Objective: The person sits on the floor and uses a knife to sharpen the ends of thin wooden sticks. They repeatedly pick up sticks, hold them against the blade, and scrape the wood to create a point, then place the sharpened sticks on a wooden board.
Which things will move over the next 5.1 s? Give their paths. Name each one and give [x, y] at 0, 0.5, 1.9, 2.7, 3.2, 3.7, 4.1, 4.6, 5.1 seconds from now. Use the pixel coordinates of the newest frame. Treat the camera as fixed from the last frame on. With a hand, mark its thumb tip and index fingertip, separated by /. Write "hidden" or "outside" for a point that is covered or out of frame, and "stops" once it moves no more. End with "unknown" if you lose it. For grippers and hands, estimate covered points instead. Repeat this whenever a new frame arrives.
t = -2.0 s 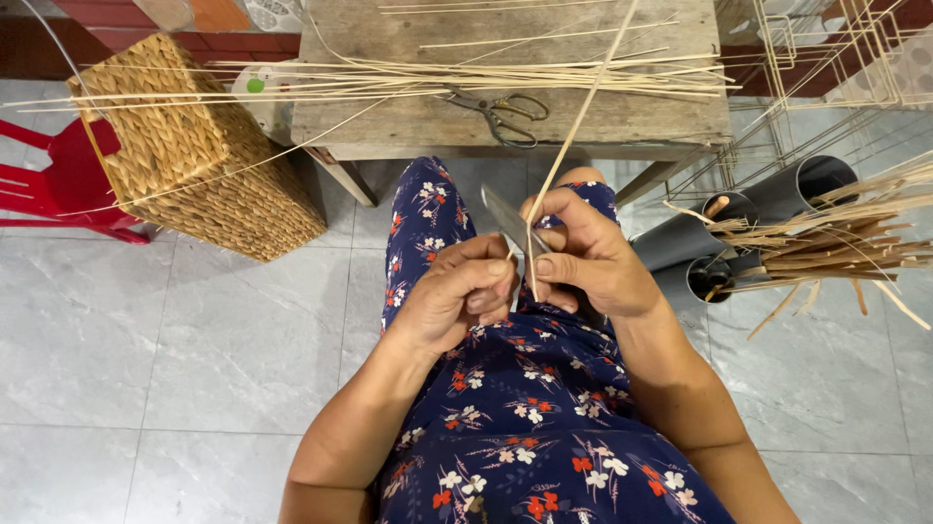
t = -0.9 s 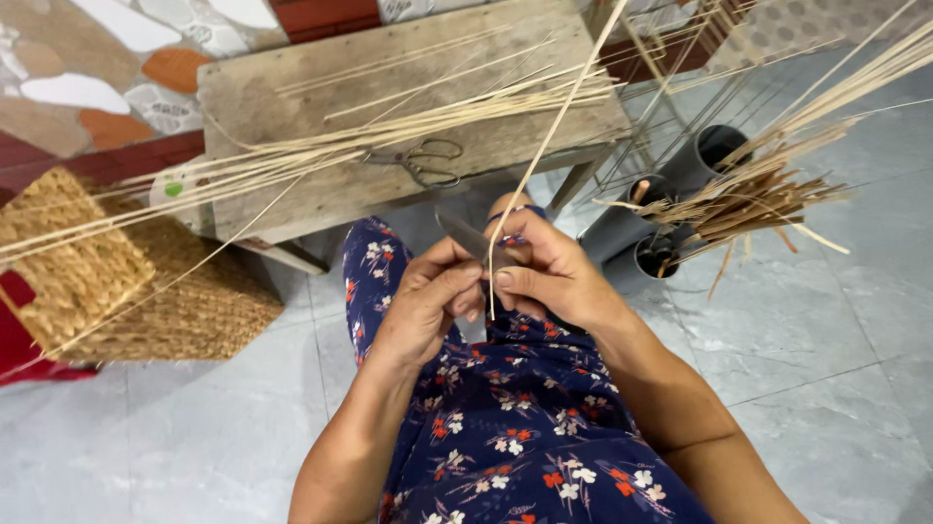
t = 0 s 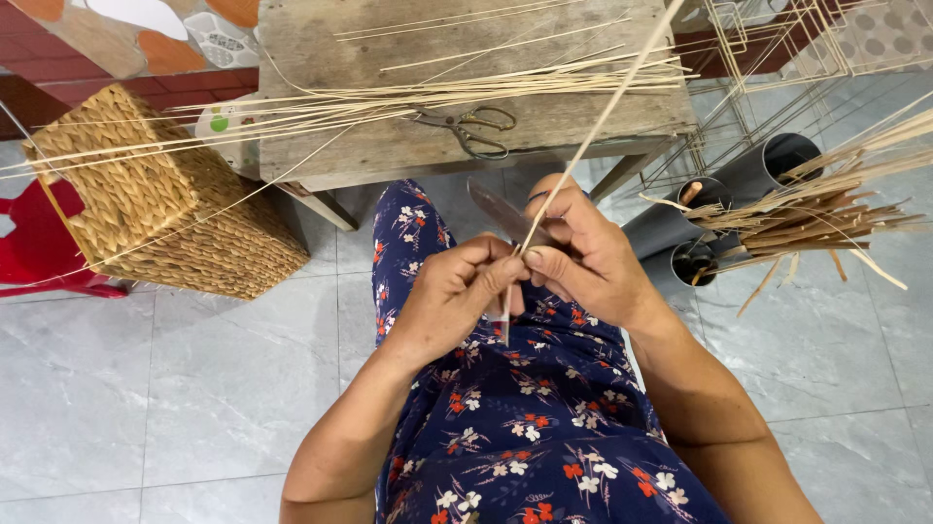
knife with black handle: [548, 247] [565, 242] [551, 224] [536, 248] [547, 222] [557, 220] [566, 188] [547, 228] [610, 157]
thin wooden stick: [580, 151] [590, 145] [570, 147] [535, 193] [538, 209] [534, 226] [509, 266] [491, 275] [436, 287]
left hand: [514, 266]/[522, 276] [489, 296]/[496, 321] [474, 284]/[487, 307] [483, 269]/[495, 289] [480, 254]/[505, 273] [490, 263]/[496, 287] [471, 269]/[490, 292] [499, 250]/[510, 269] [454, 267]/[461, 278]
right hand: [532, 252]/[533, 226] [547, 246]/[538, 216] [535, 229]/[528, 207] [525, 256]/[514, 232] [540, 228]/[533, 202] [551, 218]/[541, 193] [559, 194]/[555, 175] [534, 239]/[527, 215] [601, 142]/[588, 118]

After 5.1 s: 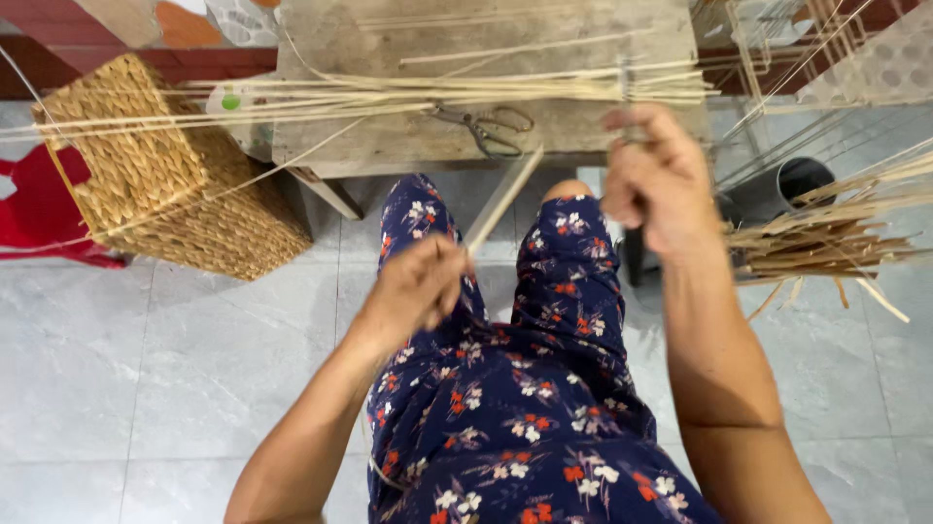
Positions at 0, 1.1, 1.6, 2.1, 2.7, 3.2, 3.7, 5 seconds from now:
knife with black handle: [631, 167] [687, 115] [589, 54] [549, 74] [458, 215] [545, 299] [535, 297] [554, 331]
thin wooden stick: [445, 284] [395, 248] [392, 242] [383, 240] [366, 261] [437, 297] [420, 287] [431, 309]
thin split wooden strip: hidden [703, 40] [541, 10] [484, 17] stops
left hand: [464, 265]/[470, 276] [395, 231]/[411, 227] [396, 229]/[405, 222] [387, 225]/[394, 219] [390, 237]/[390, 219] [468, 272]/[473, 254] [480, 253]/[482, 230] [506, 258]/[507, 240]
right hand: [624, 153]/[612, 127] [714, 56]/[705, 67] [600, 4]/[595, 10] [562, 17]/[552, 30] [456, 202]/[435, 148] [545, 278]/[540, 198] [525, 268]/[506, 206] [571, 308]/[529, 237]

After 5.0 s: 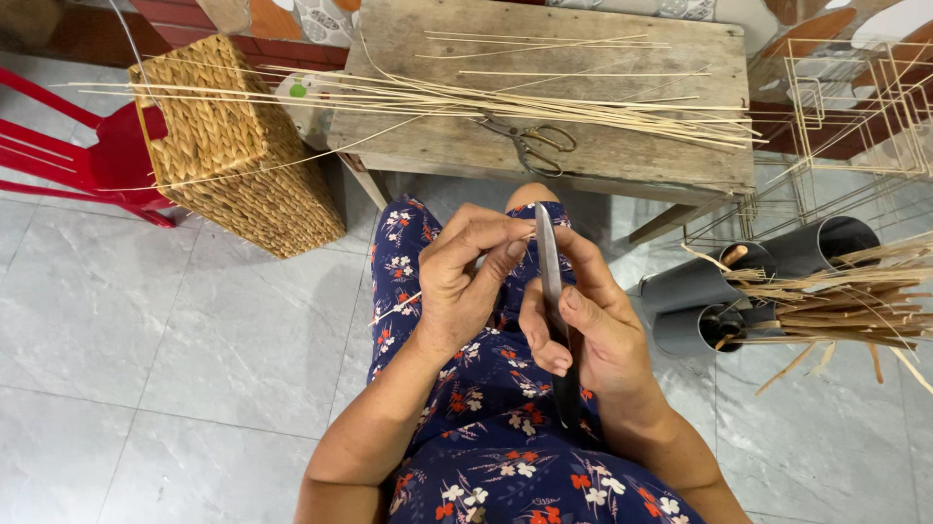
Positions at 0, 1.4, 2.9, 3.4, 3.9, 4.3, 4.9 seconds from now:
knife with black handle: [555, 309] [549, 303] [544, 290] [584, 265] [549, 260] [539, 249] [542, 308]
thin wooden stick: [452, 277] [417, 221] [459, 263] [462, 132] [514, 196] [505, 191] [507, 241]
left hand: [523, 244]/[525, 225] [509, 240]/[519, 227] [517, 241]/[516, 228] [456, 141]/[473, 119] [422, 39]/[420, 24] [530, 309]/[565, 292] [513, 250]/[514, 223]
right hand: [573, 289]/[545, 226] [565, 284]/[538, 228] [557, 265]/[538, 222] [554, 270]/[530, 202] [519, 245]/[507, 251] [519, 222]/[504, 231] [556, 284]/[528, 226]

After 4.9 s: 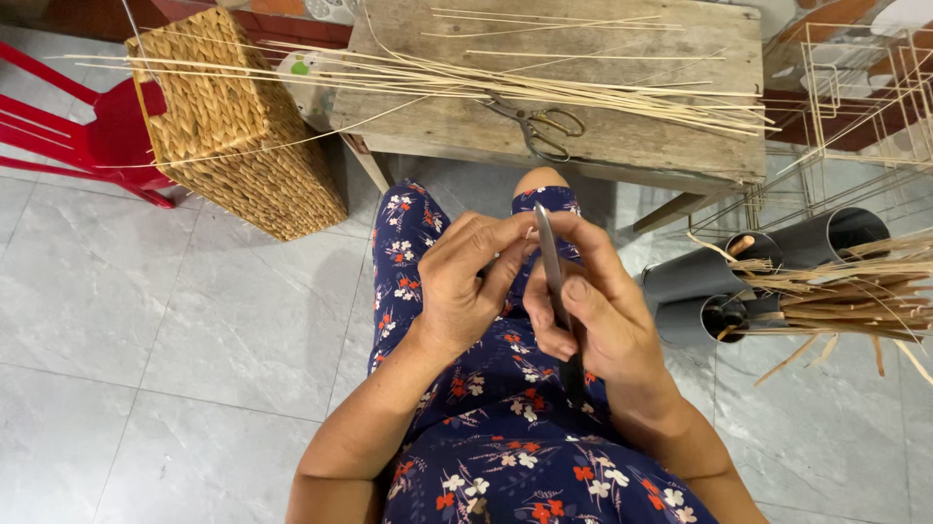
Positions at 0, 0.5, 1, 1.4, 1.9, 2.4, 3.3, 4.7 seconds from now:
knife with black handle: [560, 303] [555, 302] [555, 303] [558, 303] [554, 295] [562, 288] [530, 301] [560, 280]
thin wooden stick: [525, 233] [520, 236] [519, 238] [520, 238] [522, 234] [524, 232] [477, 302] [552, 207]
left hand: [531, 242]/[533, 215] [526, 246]/[529, 216] [521, 243]/[526, 221] [515, 246]/[524, 225] [520, 235]/[522, 217] [521, 238]/[523, 220] [399, 300]/[429, 326] [492, 319]/[506, 346]
right hand: [576, 279]/[547, 218] [566, 276]/[537, 229] [564, 280]/[536, 231] [566, 278]/[536, 234] [557, 264]/[538, 221] [572, 258]/[549, 216] [503, 316]/[492, 290] [527, 276]/[529, 237]

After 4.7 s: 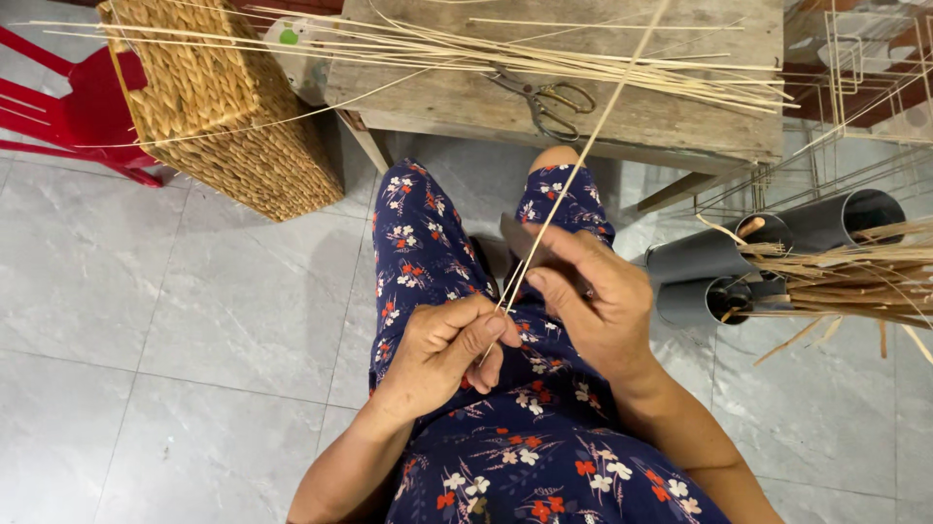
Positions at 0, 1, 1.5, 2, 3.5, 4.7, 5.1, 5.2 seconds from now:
knife with black handle: [569, 277] [594, 249] [634, 231] [591, 238] [607, 199] [669, 323] [678, 347] [679, 346]
thin wooden stick: [561, 196] [584, 196] [573, 223] [555, 223] [585, 186] [776, 227] [799, 264] [788, 263]
left hand: [496, 317]/[510, 343] [551, 247]/[549, 258] [524, 293]/[522, 306] [514, 279]/[519, 291] [602, 95]/[601, 88] [636, 286]/[639, 282] [649, 309]/[642, 308] [647, 315]/[640, 313]
right hand: [533, 272]/[536, 230] [562, 247]/[569, 209] [603, 215]/[621, 180] [559, 217]/[549, 207] [608, 167]/[600, 162] [659, 296]/[651, 264] [666, 320]/[659, 297] [666, 322]/[660, 301]

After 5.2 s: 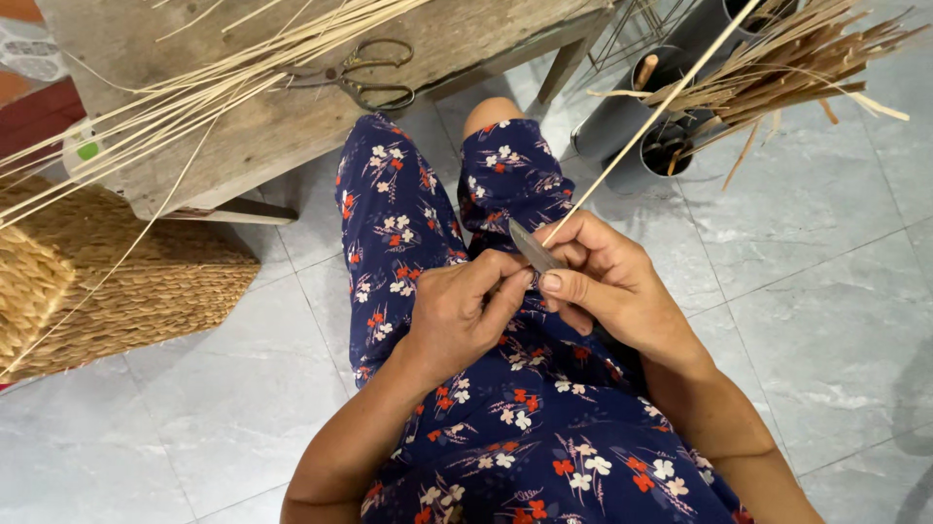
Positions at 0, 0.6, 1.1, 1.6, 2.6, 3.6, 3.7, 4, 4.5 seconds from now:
knife with black handle: [574, 291] [555, 292] [554, 302] [564, 280] [553, 271] [553, 233] [560, 225] [548, 236] [522, 263]
thin wooden stick: [639, 134] [585, 145] [598, 149] [595, 146] [574, 134] [544, 141] [548, 144] [532, 149] [520, 158]
left hand: [527, 275]/[519, 278] [513, 290]/[507, 289] [505, 301]/[498, 297] [506, 317]/[510, 293] [489, 296]/[493, 292] [478, 278]/[480, 277] [475, 285]/[482, 280] [475, 254]/[482, 252] [466, 255]/[465, 262]
right hand: [547, 274]/[535, 250] [528, 281]/[522, 268] [527, 290]/[516, 270] [537, 269]/[532, 251] [525, 252]/[519, 236] [518, 212]/[518, 199] [529, 200]/[527, 185] [512, 217]/[503, 188] [488, 248]/[479, 238]

